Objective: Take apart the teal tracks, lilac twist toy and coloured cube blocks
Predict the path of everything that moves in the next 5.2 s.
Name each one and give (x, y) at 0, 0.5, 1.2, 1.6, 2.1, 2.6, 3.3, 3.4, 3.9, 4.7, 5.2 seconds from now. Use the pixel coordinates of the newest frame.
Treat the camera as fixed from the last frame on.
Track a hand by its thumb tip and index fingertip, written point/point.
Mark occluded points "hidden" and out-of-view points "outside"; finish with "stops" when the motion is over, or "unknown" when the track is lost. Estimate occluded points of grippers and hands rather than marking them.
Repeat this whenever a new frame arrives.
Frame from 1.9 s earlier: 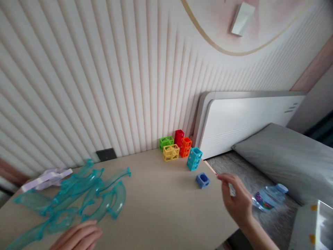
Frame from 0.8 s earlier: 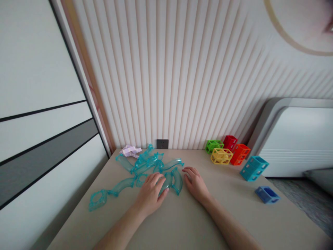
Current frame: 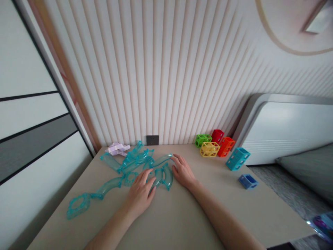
teal square ring connector: (78, 206) (78, 206) (78, 206) (78, 206) (78, 206) (78, 206) (76, 207) (73, 209) (90, 196) (152, 179) (152, 178)
teal square ring connector: (130, 179) (130, 179) (130, 179) (130, 179) (130, 179) (130, 179) (130, 179) (130, 179) (133, 175) (157, 177) (155, 179)
left hand: (153, 185)/(156, 178) (158, 189)/(164, 185) (154, 186)/(160, 180) (150, 182)/(154, 175) (138, 166)/(141, 159) (86, 182)/(85, 178) (76, 210)/(83, 198) (74, 211)/(79, 199) (105, 189)/(106, 171) (160, 186)/(155, 169) (155, 186)/(152, 169)
right hand: (174, 165)/(169, 158) (231, 161)/(228, 155) (202, 150)/(203, 143) (167, 165)/(163, 159) (172, 163)/(169, 156) (172, 163)/(168, 157) (144, 179)/(140, 175) (135, 183)/(133, 176) (135, 181)/(133, 176) (162, 187)/(156, 179) (159, 189)/(159, 168)

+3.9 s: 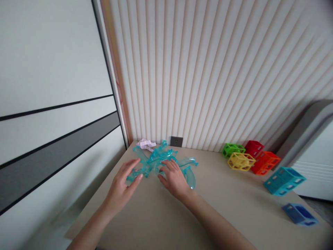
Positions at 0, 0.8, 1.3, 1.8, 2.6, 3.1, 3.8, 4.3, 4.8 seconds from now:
teal square ring connector: (132, 176) (177, 178) (179, 177) (181, 176) (183, 177) (181, 181) (181, 177) (182, 182) (182, 183)
teal square ring connector: (159, 170) (182, 178) (180, 179) (182, 178) (183, 179) (182, 182) (182, 179) (183, 185) (183, 185)
left hand: (140, 175)/(141, 161) (184, 187)/(180, 170) (181, 185)/(178, 168) (179, 182)/(178, 167) (181, 185)/(179, 176) (181, 187)/(178, 177) (181, 183)/(178, 176) (180, 182)/(180, 178) (181, 183)/(180, 179)
right hand: (160, 176)/(159, 172) (186, 188)/(180, 179) (184, 189)/(184, 169) (184, 189)/(186, 170) (188, 186)/(187, 171) (187, 187)/(186, 173) (187, 185)/(186, 171) (180, 194)/(182, 173) (181, 196)/(181, 174)

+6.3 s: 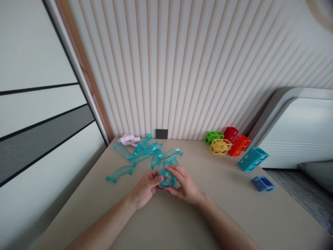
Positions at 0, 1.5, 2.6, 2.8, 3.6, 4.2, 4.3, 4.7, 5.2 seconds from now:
teal square ring connector: (166, 178) (191, 143) (184, 143) stops
teal square ring connector: (168, 179) (191, 143) (184, 142) stops
curved teal track: (151, 149) (151, 149) (151, 149) (150, 148) (168, 154) (174, 186) (176, 191) (175, 197) (174, 194)
left hand: (163, 177)/(166, 176) (160, 171)/(165, 176) (161, 178)/(166, 172) (151, 165)/(152, 156) (152, 167)/(150, 151) (166, 191)/(172, 175) (167, 195)/(173, 180) (170, 203)/(174, 187) (170, 204)/(172, 188)
right hand: (166, 189)/(165, 167) (192, 147)/(190, 138) (167, 146)/(163, 141) (151, 155)/(147, 146) (173, 150)/(167, 145) (174, 170)/(167, 174) (177, 168)/(172, 169) (175, 183)/(172, 172) (183, 179)/(177, 172)

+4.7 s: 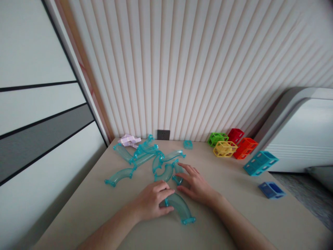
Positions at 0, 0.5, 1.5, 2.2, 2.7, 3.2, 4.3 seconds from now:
curved teal track: (179, 205) (178, 202) (177, 194) (171, 189) (172, 189) (173, 189) (175, 190)
curved teal track: (178, 173) (180, 171) (189, 164) (170, 185) (172, 186) (172, 188) (175, 189)
left hand: (173, 211)/(177, 193) (173, 212)/(175, 194) (172, 202)/(172, 188) (168, 194)/(159, 183) (164, 192)/(164, 183) (163, 193)/(163, 185) (165, 196)/(164, 186)
right hand: (178, 189)/(174, 176) (186, 183)/(180, 177) (192, 170)/(186, 167) (179, 189)/(169, 182) (177, 196)/(172, 179) (181, 197)/(181, 179) (176, 169)/(173, 169)

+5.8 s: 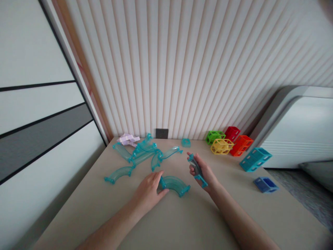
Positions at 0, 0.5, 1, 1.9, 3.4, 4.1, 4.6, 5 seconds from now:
curved teal track: (174, 185) (175, 185) (176, 189) (170, 178) stops
curved teal track: (174, 183) (175, 183) (176, 188) (170, 175) stops
curved teal track: (197, 171) (194, 171) (170, 177) (170, 173) stops
left hand: (164, 188)/(164, 173) (165, 187)/(164, 171) (165, 188)/(161, 162) (160, 181)/(157, 170) (163, 179)/(157, 171) (163, 178)/(158, 171) (163, 179)/(157, 171) (161, 181)/(156, 176)
right hand: (193, 155)/(188, 153) (186, 164)/(184, 155) (168, 182)/(160, 174) (175, 183)/(176, 166) (178, 180)/(182, 169) (178, 181)/(183, 176) (175, 186)/(183, 179) (175, 184)/(184, 181)

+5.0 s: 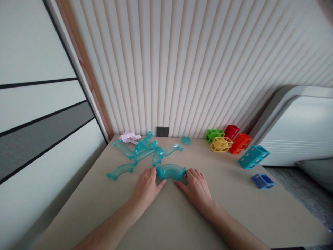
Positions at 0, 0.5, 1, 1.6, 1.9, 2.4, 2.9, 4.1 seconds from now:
right hand: (176, 180)/(184, 177) (178, 179)/(184, 179) (177, 179)/(183, 179) (178, 179)/(184, 178) (177, 179)/(184, 179) (177, 178)/(184, 178) (177, 179)/(183, 178) (187, 144)/(188, 137)

